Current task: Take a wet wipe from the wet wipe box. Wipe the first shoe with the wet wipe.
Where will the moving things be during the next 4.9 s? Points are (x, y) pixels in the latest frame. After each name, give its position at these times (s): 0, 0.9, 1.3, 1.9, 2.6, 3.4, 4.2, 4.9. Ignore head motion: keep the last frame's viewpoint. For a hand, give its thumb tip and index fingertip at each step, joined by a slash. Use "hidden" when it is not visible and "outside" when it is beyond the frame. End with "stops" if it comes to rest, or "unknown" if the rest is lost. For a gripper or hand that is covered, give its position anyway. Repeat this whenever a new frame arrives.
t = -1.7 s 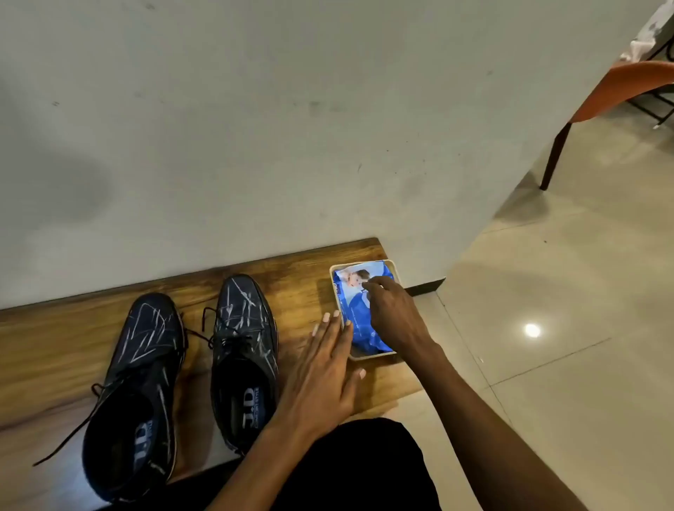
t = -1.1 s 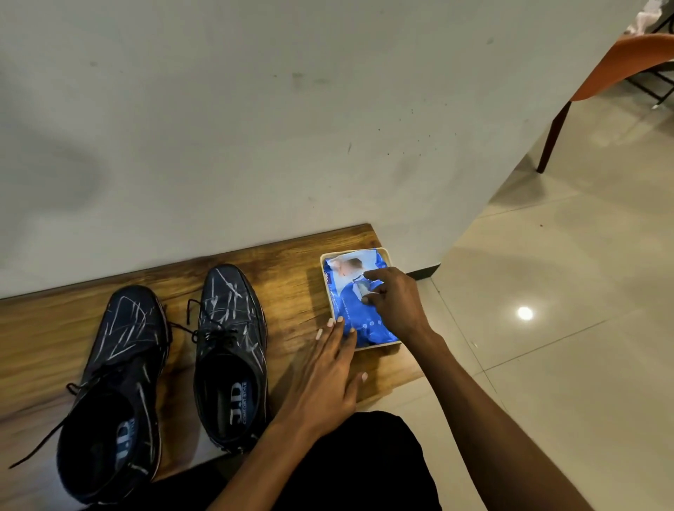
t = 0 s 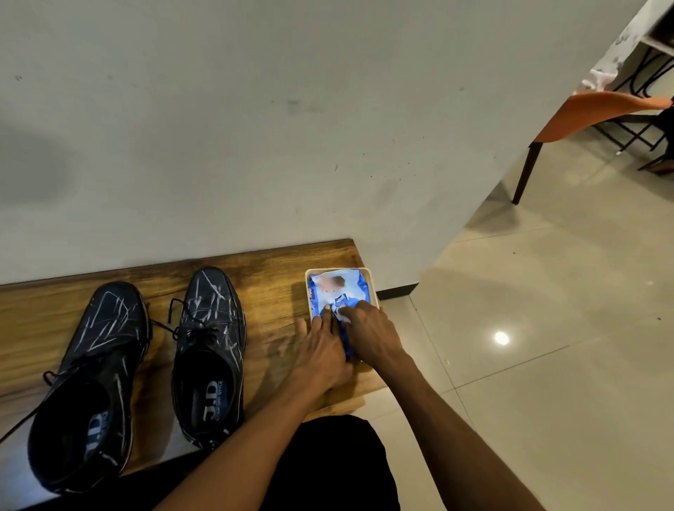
white wet wipe: (342, 315) (354, 316) (339, 304) (205, 357) (113, 356) (93, 343) (99, 339) (66, 336)
black lace-up shoe with white marks: (92, 385) (92, 385) (92, 385) (92, 385) (92, 385) (84, 379) (86, 370) (42, 367)
left hand: (353, 352)/(342, 307) (360, 343)/(332, 312) (321, 309)/(324, 303) (203, 366)/(196, 347) (95, 374)/(88, 356) (79, 393)/(103, 385) outside/(88, 352) outside/(50, 354)
right hand: (337, 323)/(338, 308) (370, 320)/(367, 314) (367, 313)/(360, 313) (220, 359)/(218, 350) (119, 359)/(121, 327) (108, 343)/(95, 335) (106, 337)/(95, 324) (96, 340)/(71, 333)

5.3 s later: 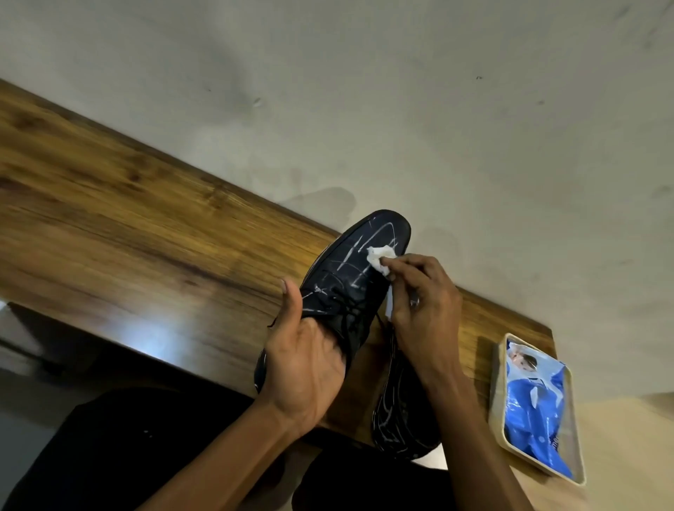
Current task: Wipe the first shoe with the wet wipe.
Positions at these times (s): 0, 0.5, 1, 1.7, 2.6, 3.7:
white wet wipe: (381, 260) (358, 266) (339, 272) (387, 241) (349, 278) (372, 258)
black lace-up shoe with white marks: (337, 295) (329, 295) (325, 299) (307, 305) stops
left hand: (302, 273)/(360, 275) (290, 271)/(366, 277) (297, 271)/(367, 266) (383, 341)/(359, 347) (368, 344)/(354, 356) (360, 350)/(370, 357)
right hand: (396, 279)/(389, 260) (380, 287)/(369, 266) (369, 289)/(352, 269) (404, 259)/(394, 242) (378, 301)/(361, 282) (397, 278)/(381, 258)

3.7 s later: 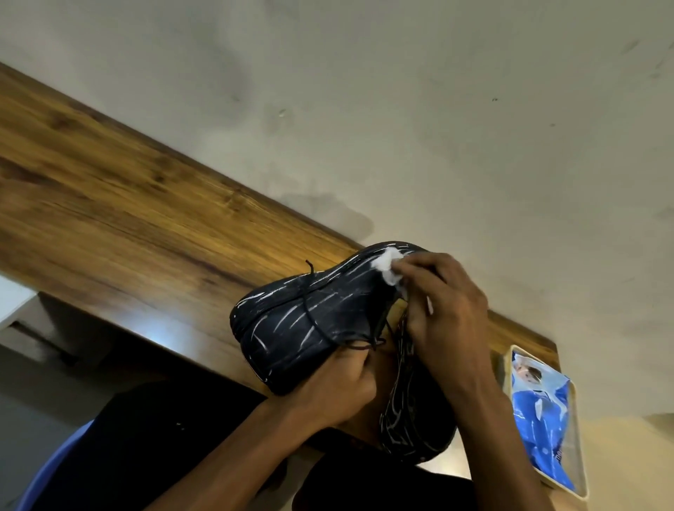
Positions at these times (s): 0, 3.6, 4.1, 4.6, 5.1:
white wet wipe: (389, 264) (404, 255) (401, 255) (399, 254) (383, 263)
black lace-up shoe with white marks: (321, 311) hidden hidden (327, 310) (344, 300)
right hand: (412, 284)/(397, 264) (434, 278)/(422, 253) unknown

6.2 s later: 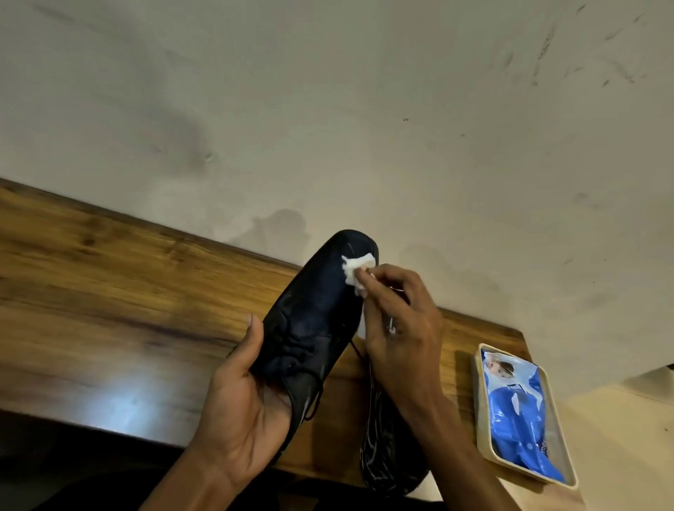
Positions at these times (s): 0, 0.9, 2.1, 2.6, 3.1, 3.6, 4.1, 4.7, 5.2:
white wet wipe: (358, 271) (399, 256) hidden (401, 286) (368, 271) (396, 278) (393, 261) (360, 271) (338, 278)
black lace-up shoe with white marks: (305, 332) (284, 344) hidden hidden (260, 358) (284, 346) (294, 330) (291, 338) (292, 345)
left hand: (252, 321)/(301, 317) (329, 367)/(300, 446) unknown
right hand: (369, 294)/(365, 270) (414, 278)/(405, 251) unknown

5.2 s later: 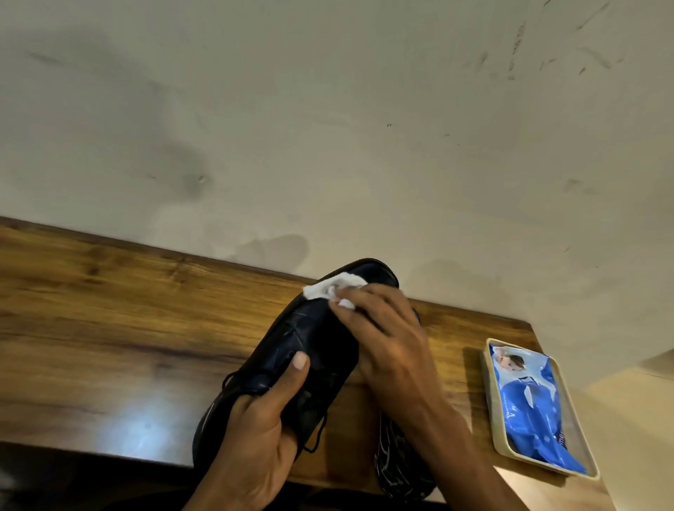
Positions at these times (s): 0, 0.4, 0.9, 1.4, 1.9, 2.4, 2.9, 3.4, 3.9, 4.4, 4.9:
white wet wipe: (334, 288) (360, 284) (370, 249) (357, 255) (349, 276) (346, 320) (364, 292) (328, 322) (313, 321) (374, 285) (378, 302)
black lace-up shoe with white marks: (293, 358) (298, 351) (308, 353) (313, 353) (312, 357) (318, 334) (324, 337) (311, 334) (320, 341) (331, 343) (336, 356)
left hand: (315, 353)/(312, 326) (296, 342)/(312, 313) (266, 345)/(296, 336) (281, 330)/(330, 326) (284, 335)/(330, 333) (285, 310)/(325, 300) (372, 388)/(368, 334) (299, 322)/(341, 310) (326, 348)/(346, 316) (333, 344)/(349, 327) (338, 351)/(325, 357)
right hand: (349, 317)/(343, 293) (374, 320)/(364, 294) (396, 284)/(387, 251) (361, 307)/(370, 260) (359, 318)/(362, 277) (353, 359)/(362, 312) (374, 319)/(380, 282) (342, 370)/(319, 336) (345, 357)/(330, 328) (388, 297)/(386, 276) (385, 315)/(383, 296)

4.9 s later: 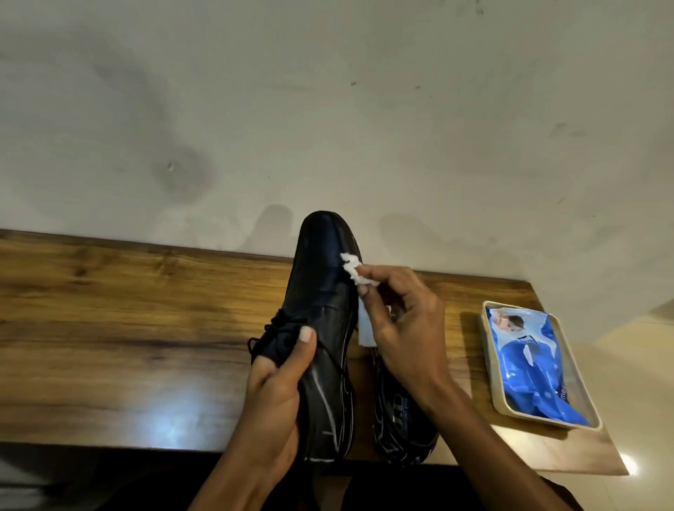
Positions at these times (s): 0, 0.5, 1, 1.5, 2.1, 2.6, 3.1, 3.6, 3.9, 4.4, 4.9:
white wet wipe: (357, 274) (340, 235) (324, 268) (327, 271) (277, 324) (268, 365) (314, 282) (316, 289) (322, 292) (317, 304) (284, 365)
black lace-up shoe with white marks: (316, 332) (314, 348) (304, 346) (307, 340) (306, 335) (294, 320) (308, 341) (303, 337) (304, 342) (306, 344) (285, 327)
left hand: (313, 326)/(309, 334) (295, 329)/(310, 318) (280, 321)/(302, 318) (262, 301)/(314, 300) (242, 304)/(318, 310) (238, 300)/(285, 302) (246, 305)/(317, 302) (241, 308)/(308, 303) (243, 310)/(306, 306) (248, 310)/(301, 311) (228, 302)/(279, 299)
right hand: (366, 287)/(361, 267) (361, 252)/(352, 232) (352, 279)/(341, 262) (350, 288)/(342, 266) (315, 335)/(302, 310) (296, 395)/(279, 370) (347, 300)/(335, 281) (339, 301)/(333, 286) (339, 317)/(330, 300) (332, 317)/(321, 304) (317, 379)/(298, 363)

